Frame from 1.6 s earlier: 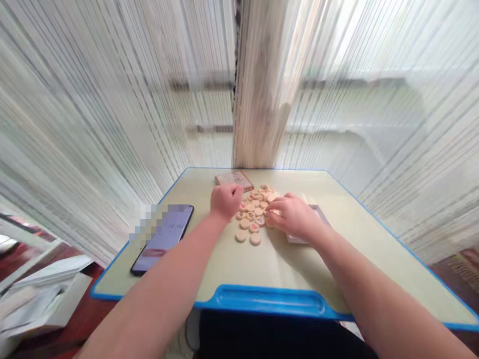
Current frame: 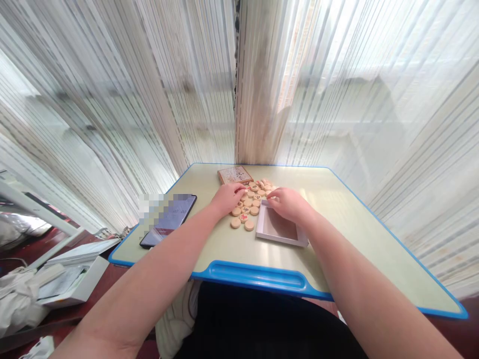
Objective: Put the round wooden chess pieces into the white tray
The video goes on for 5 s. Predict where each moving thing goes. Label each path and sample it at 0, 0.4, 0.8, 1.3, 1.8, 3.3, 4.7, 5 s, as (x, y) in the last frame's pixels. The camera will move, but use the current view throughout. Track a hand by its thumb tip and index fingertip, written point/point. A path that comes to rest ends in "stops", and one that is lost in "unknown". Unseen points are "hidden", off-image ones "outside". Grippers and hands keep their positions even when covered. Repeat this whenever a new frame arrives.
white shallow tray: (281, 223) (282, 226) (287, 227) (282, 236) (278, 246) (284, 243) stops
left hand: (244, 191)/(247, 191) (244, 192)/(246, 194) (248, 197)/(247, 190) (248, 230)/(248, 191) (251, 209)/(255, 191) (251, 195)/(257, 184) (250, 176)/(251, 178) (254, 179)/(255, 181)
right hand: (272, 199)/(267, 201) (270, 200)/(268, 202) (265, 206)/(265, 207) (264, 211)/(264, 212) (259, 219)/(259, 219) (278, 194)/(274, 191) (283, 191)/(284, 191) (292, 194)/(283, 193)

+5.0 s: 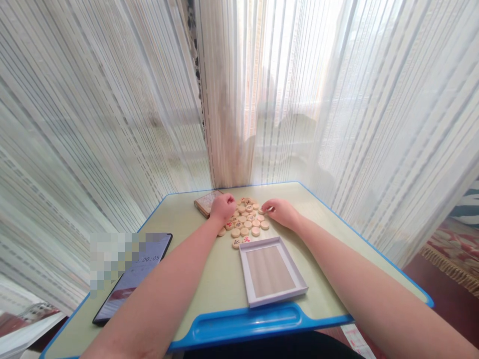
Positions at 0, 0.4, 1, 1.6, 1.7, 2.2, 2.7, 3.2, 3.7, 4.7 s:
right hand: (270, 212)/(262, 212) (264, 217)/(259, 217) (263, 218)/(262, 216) (268, 224)/(268, 220) (267, 226)/(266, 221) (272, 221)/(262, 221) (259, 223)/(256, 222) (263, 224)/(260, 224) (257, 232)/(255, 232) (265, 230)/(250, 220)

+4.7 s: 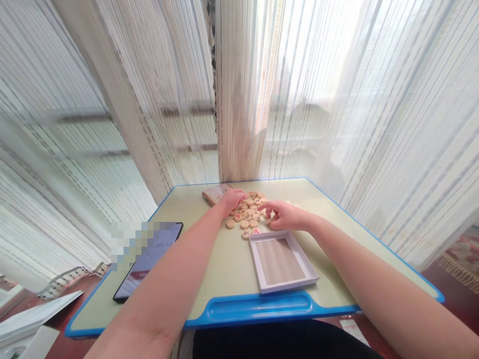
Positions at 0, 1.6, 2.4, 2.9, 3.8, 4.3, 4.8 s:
right hand: (274, 223)/(258, 213) (265, 208)/(268, 218) (273, 203)/(267, 201) (266, 208)/(264, 210) (272, 208)/(269, 209) (276, 207)/(270, 208) (274, 205)/(264, 206)

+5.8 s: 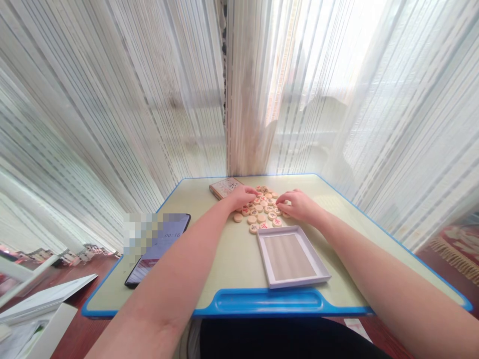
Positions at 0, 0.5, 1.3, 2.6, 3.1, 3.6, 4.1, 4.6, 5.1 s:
right hand: (281, 203)/(277, 206) (271, 205)/(263, 207) (271, 208)/(267, 208) (274, 214)/(268, 219) (273, 205)/(265, 209) (270, 209)/(264, 210) (271, 207)/(265, 203) (270, 207)/(266, 209) (270, 205)/(265, 202)

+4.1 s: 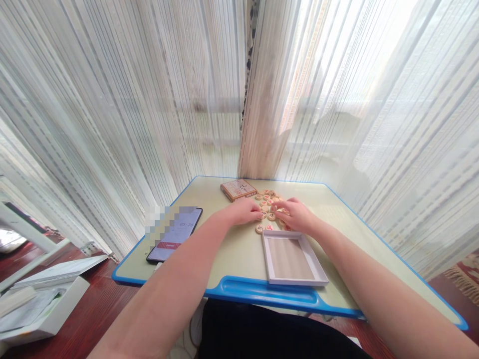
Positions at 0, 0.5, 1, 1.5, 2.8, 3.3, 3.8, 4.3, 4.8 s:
left hand: (263, 215)/(257, 220) (263, 211)/(257, 220) (266, 212)/(267, 214) unknown
right hand: (277, 211)/(272, 206) (277, 210)/(272, 212) (277, 208)/(273, 205) (276, 207)/(273, 210) (277, 209)/(276, 216) (282, 205)/(280, 204) (279, 207)/(278, 207) (277, 205)/(277, 204) (279, 210)/(274, 211)

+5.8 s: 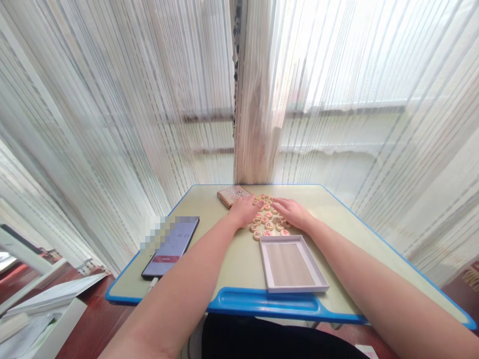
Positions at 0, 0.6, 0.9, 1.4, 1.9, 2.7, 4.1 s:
round wooden chess piece: hidden hidden (272, 198) (275, 201) (273, 201) (288, 202) (284, 206)
left hand: (262, 201)/(256, 196) (255, 196)/(255, 207) (255, 194)/(259, 199) (257, 196)/(259, 196) (254, 204)/(255, 203) (247, 203)/(252, 201) (254, 201)/(259, 202)
right hand: (272, 203)/(271, 200) (273, 195)/(268, 195) (274, 198)/(271, 198) (277, 201)/(274, 201) (275, 205)/(271, 202) (291, 207)/(285, 203) (289, 204)/(281, 200)

